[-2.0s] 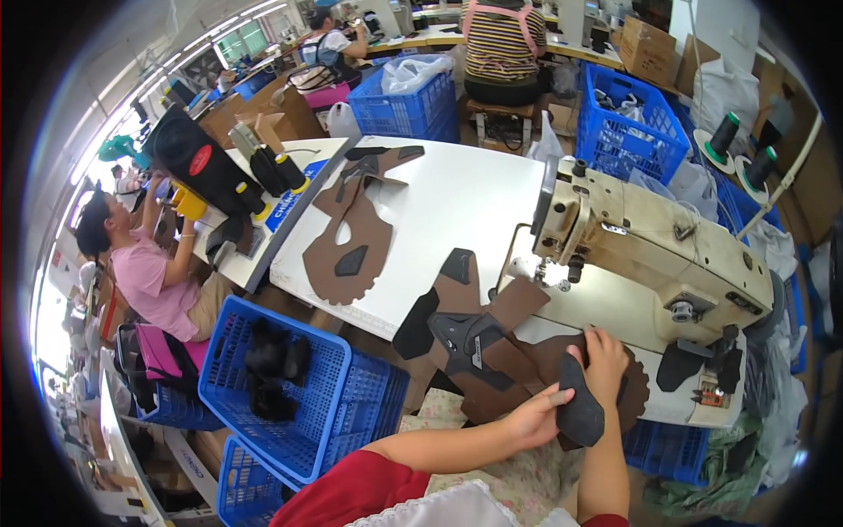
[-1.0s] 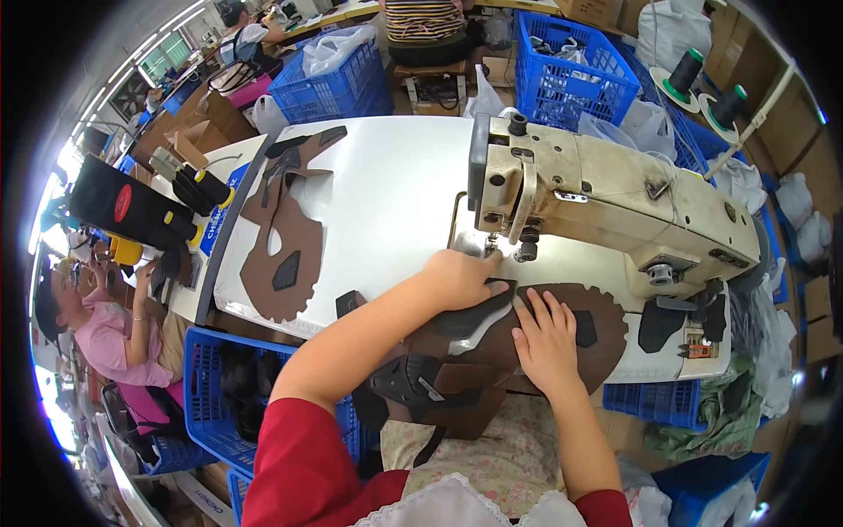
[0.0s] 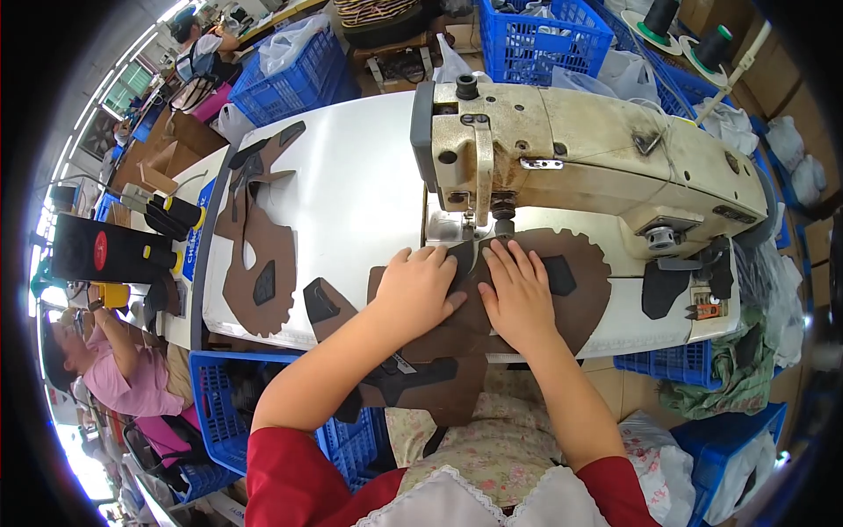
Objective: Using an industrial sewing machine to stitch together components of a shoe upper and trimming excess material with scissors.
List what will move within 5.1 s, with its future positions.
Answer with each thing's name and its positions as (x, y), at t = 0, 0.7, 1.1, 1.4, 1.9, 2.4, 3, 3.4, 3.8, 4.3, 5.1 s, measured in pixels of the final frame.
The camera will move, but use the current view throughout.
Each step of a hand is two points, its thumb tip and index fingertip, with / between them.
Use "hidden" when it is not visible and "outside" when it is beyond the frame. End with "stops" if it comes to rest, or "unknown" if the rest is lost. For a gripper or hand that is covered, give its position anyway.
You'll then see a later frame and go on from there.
brown shoe upper with black panels: (468, 320) (461, 320) (458, 313) (454, 306) (454, 304) (457, 300) (456, 303) (454, 303) (458, 299) (460, 296) (467, 291)
black leather patch: (457, 263) (460, 264) (455, 248) (453, 246) (452, 242) (455, 239) (453, 240) (451, 238) (451, 236) (448, 232) (435, 229)
left hand: (452, 292)/(448, 263) (446, 293)/(456, 257) (438, 279)/(449, 245) (437, 274)/(450, 240) (437, 269)/(450, 236) (437, 273)/(450, 240) (436, 270)/(448, 239) (437, 271)/(450, 242) (440, 267)/(454, 241) (445, 269)/(455, 244) (441, 277)/(456, 248)
right hand: (485, 285)/(491, 253) (485, 284)/(491, 251) (477, 271)/(482, 238) (477, 266)/(482, 233) (477, 261)/(483, 229) (476, 265)/(488, 232) (476, 263)/(488, 234) (476, 265)/(489, 233) (478, 262)/(492, 230) (480, 263)/(499, 228) (487, 259)/(501, 215)

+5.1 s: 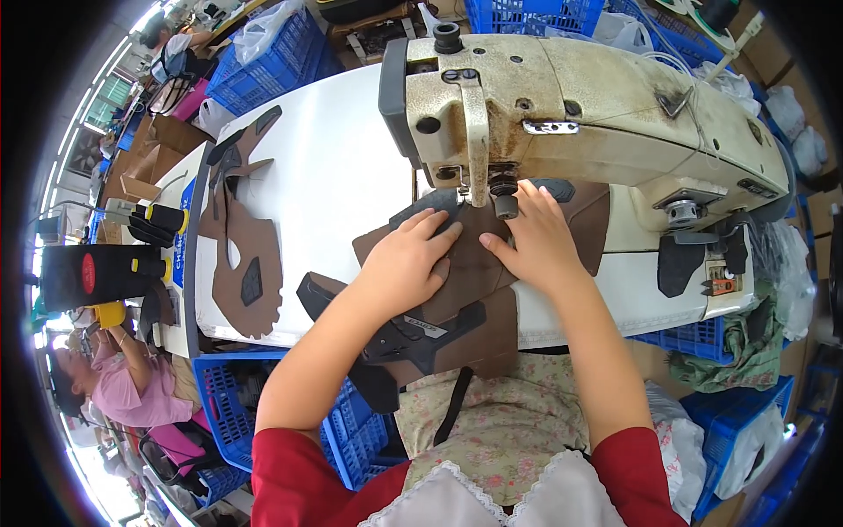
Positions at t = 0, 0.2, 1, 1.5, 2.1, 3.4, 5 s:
brown shoe upper with black panels: (469, 274) (469, 271) (471, 274) (483, 271) (483, 262) (482, 252) (481, 250)
left hand: (439, 260)/(454, 227) (423, 262)/(446, 233) (453, 259)/(455, 240) (467, 250)/(462, 233) (466, 236)/(462, 220) (450, 233)/(457, 213) (454, 230)/(462, 209)
right hand: (488, 237)/(502, 188) (489, 238)/(502, 191) (488, 251)/(488, 227) (498, 240)/(494, 218) (497, 229)/(498, 214) (778, 209)/(783, 199) (783, 218)/(789, 214)

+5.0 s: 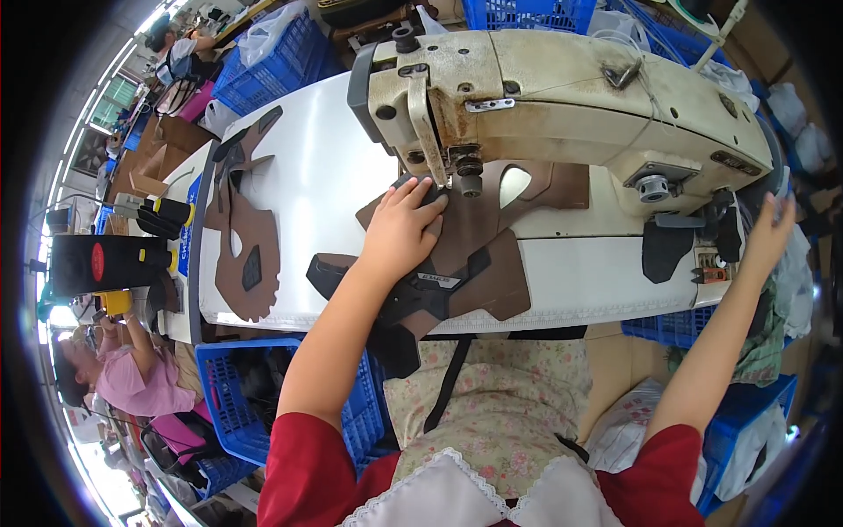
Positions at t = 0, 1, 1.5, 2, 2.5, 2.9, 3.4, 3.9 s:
brown shoe upper with black panels: (464, 237) (458, 272) stops
black leather patch: (421, 186) (421, 201) stops
left hand: (437, 219)/(445, 199) (441, 248)/(443, 221) unknown
right hand: (772, 198)/(780, 196) (467, 247)/(469, 211) (470, 244)/(471, 208) (469, 249)/(469, 213) stops

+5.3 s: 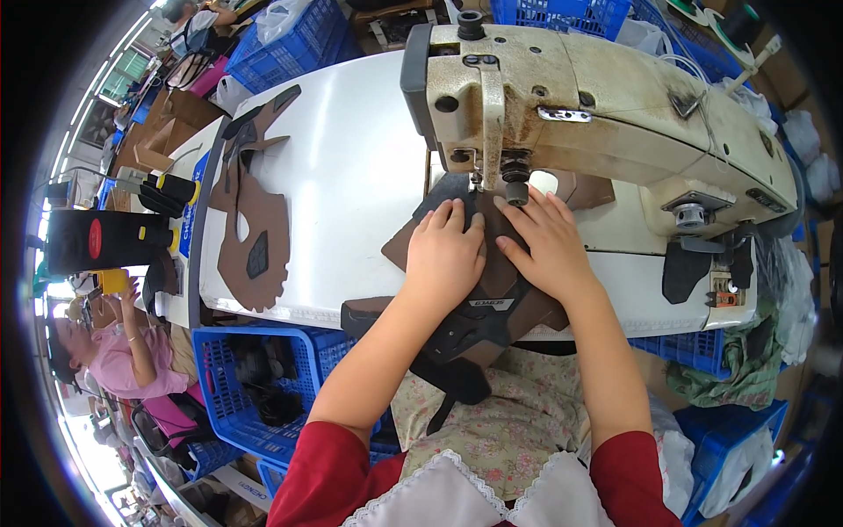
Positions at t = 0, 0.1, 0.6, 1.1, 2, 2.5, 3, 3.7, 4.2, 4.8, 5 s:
brown shoe upper with black panels: (495, 266) (496, 265) (498, 254) (497, 254) (482, 247) (472, 238) (464, 235) (480, 243) (491, 230) (477, 234) (478, 232)
black leather patch: (449, 194) (449, 192) (448, 184) (445, 186) (443, 184) (441, 169) (439, 160) (441, 175) (443, 165) stops
left hand: (475, 242)/(478, 214) (477, 240)/(479, 212) (478, 227)/(479, 202) (477, 228)/(477, 209) (465, 237)/(469, 214) (459, 218)/(462, 197) (456, 208)/(461, 188) (468, 215)/(459, 188) (468, 215)/(468, 195) (445, 216)/(466, 201) (445, 216)/(464, 202)
right hand: (503, 241)/(508, 207) (504, 238)/(509, 206) (507, 228)/(515, 197) (508, 237)/(511, 212) (499, 266)/(501, 227) (485, 252)/(493, 214) (476, 243)/(488, 207) (504, 213)/(505, 189) (512, 200)/(504, 179) (497, 234)/(495, 208) (498, 235)/(495, 206)

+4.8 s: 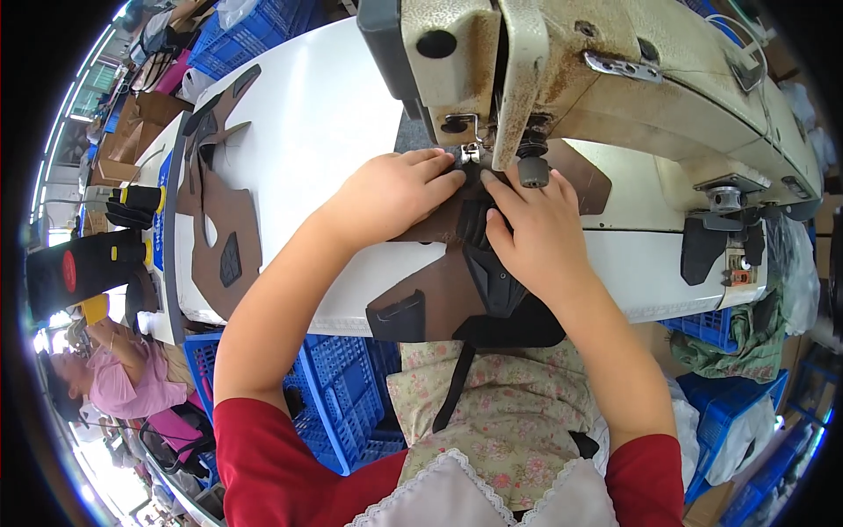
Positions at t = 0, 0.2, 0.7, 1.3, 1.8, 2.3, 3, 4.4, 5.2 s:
brown shoe upper with black panels: (474, 215) (475, 212) (472, 211) (468, 209) (466, 202) (488, 193) (476, 188) (480, 183) (480, 173)
black leather patch: (419, 137) (420, 136) (420, 152) (422, 143) (425, 137) (413, 152) (437, 163) (442, 168) (434, 164)
left hand: (434, 196)/(458, 176) (434, 195)/(456, 178) (436, 212)/(452, 191) (428, 195)/(448, 178) (427, 180)/(443, 166) (448, 196)/(444, 182) (448, 174)/(434, 137) (446, 168)/(429, 145) (430, 154)/(441, 132)
right hand: (497, 214)/(493, 182) (499, 214)/(494, 180) (498, 216)/(500, 189) (496, 201)/(501, 176) (492, 189)/(504, 171) (521, 171)/(527, 173) (470, 249)/(455, 228) (464, 243)/(443, 219) (455, 224)/(441, 204)

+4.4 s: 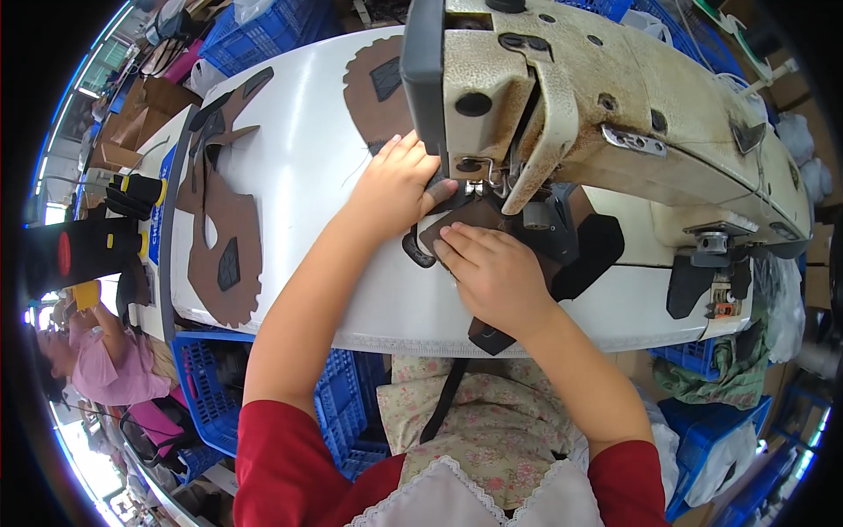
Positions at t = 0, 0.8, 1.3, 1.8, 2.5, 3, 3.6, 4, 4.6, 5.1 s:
brown shoe upper with black panels: (481, 211) (481, 201) (465, 211) (477, 212) (464, 209) (463, 214) (451, 188) (442, 196) (441, 190) (434, 187)
black leather patch: (445, 192) (437, 187) (442, 206) (447, 213) (439, 213) (439, 214) (455, 207) stops
left hand: (449, 194)/(433, 168) (435, 178)/(446, 156) (435, 214)/(412, 172) (423, 246)/(440, 201) (414, 243)/(442, 205) (407, 248)/(453, 202) (425, 224)/(459, 195) (427, 247)/(463, 211) (419, 239)/(451, 203) (426, 230)/(444, 195)
right hand: (462, 269)/(443, 244) (455, 250)/(443, 229) (499, 259)/(486, 238) (564, 283)/(557, 260) (807, 207)/(794, 215) (700, 310)/(697, 284) (486, 239)/(481, 213) (497, 252)/(488, 228) (513, 245)/(495, 226) (515, 238)/(495, 221)

